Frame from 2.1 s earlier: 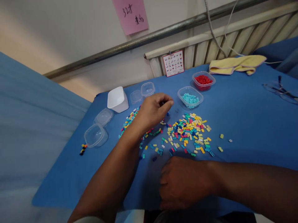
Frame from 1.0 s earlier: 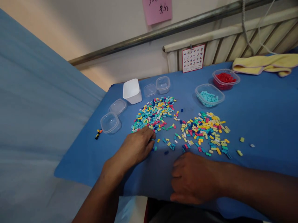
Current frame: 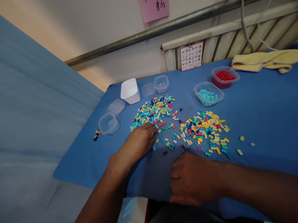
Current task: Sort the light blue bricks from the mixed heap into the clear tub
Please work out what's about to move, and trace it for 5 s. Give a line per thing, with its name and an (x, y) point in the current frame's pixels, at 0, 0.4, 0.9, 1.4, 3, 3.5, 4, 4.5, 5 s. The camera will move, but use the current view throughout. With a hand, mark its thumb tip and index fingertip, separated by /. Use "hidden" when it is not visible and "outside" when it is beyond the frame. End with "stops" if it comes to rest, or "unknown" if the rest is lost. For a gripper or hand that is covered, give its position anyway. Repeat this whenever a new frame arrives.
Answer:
light blue brick: hidden hidden (164, 121) (194, 90) hidden hidden hidden hidden hidden
heap of mixed bricks, mostly yellow: (205, 130) (205, 130) (205, 130) (205, 130) (198, 125) (206, 124) (201, 128) stops
left hand: (155, 134)/(157, 137) (158, 134)/(159, 136) (163, 124)/(167, 122) (193, 92)/(195, 90) (262, 153)/(257, 142) (194, 130)/(196, 126) (153, 136)/(154, 130) (155, 150)/(156, 146) (166, 142)/(157, 127)
right hand: (170, 203)/(178, 192) (170, 204)/(178, 192) (170, 202)/(178, 191) (169, 200)/(177, 190) outside/(166, 211) outside/(182, 221) outside/(182, 221) outside outside

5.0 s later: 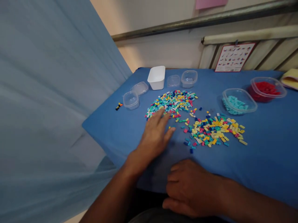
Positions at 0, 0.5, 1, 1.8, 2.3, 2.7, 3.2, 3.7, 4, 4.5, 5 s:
left hand: (175, 129)/(172, 114) (182, 113)/(180, 100) (201, 109)/(199, 98) (192, 111)/(189, 98) (196, 105)/(199, 97) (187, 110)/(187, 99) (200, 114)/(197, 102) (196, 122)/(194, 107) (208, 123)/(207, 108) (210, 129)/(203, 109) (206, 125)/(205, 111)

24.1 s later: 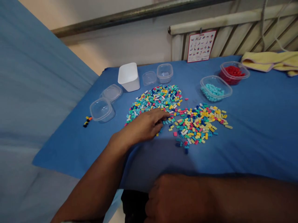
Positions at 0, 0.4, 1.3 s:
left hand: (161, 124)/(170, 118) (169, 124)/(173, 124) (167, 126)/(171, 129)

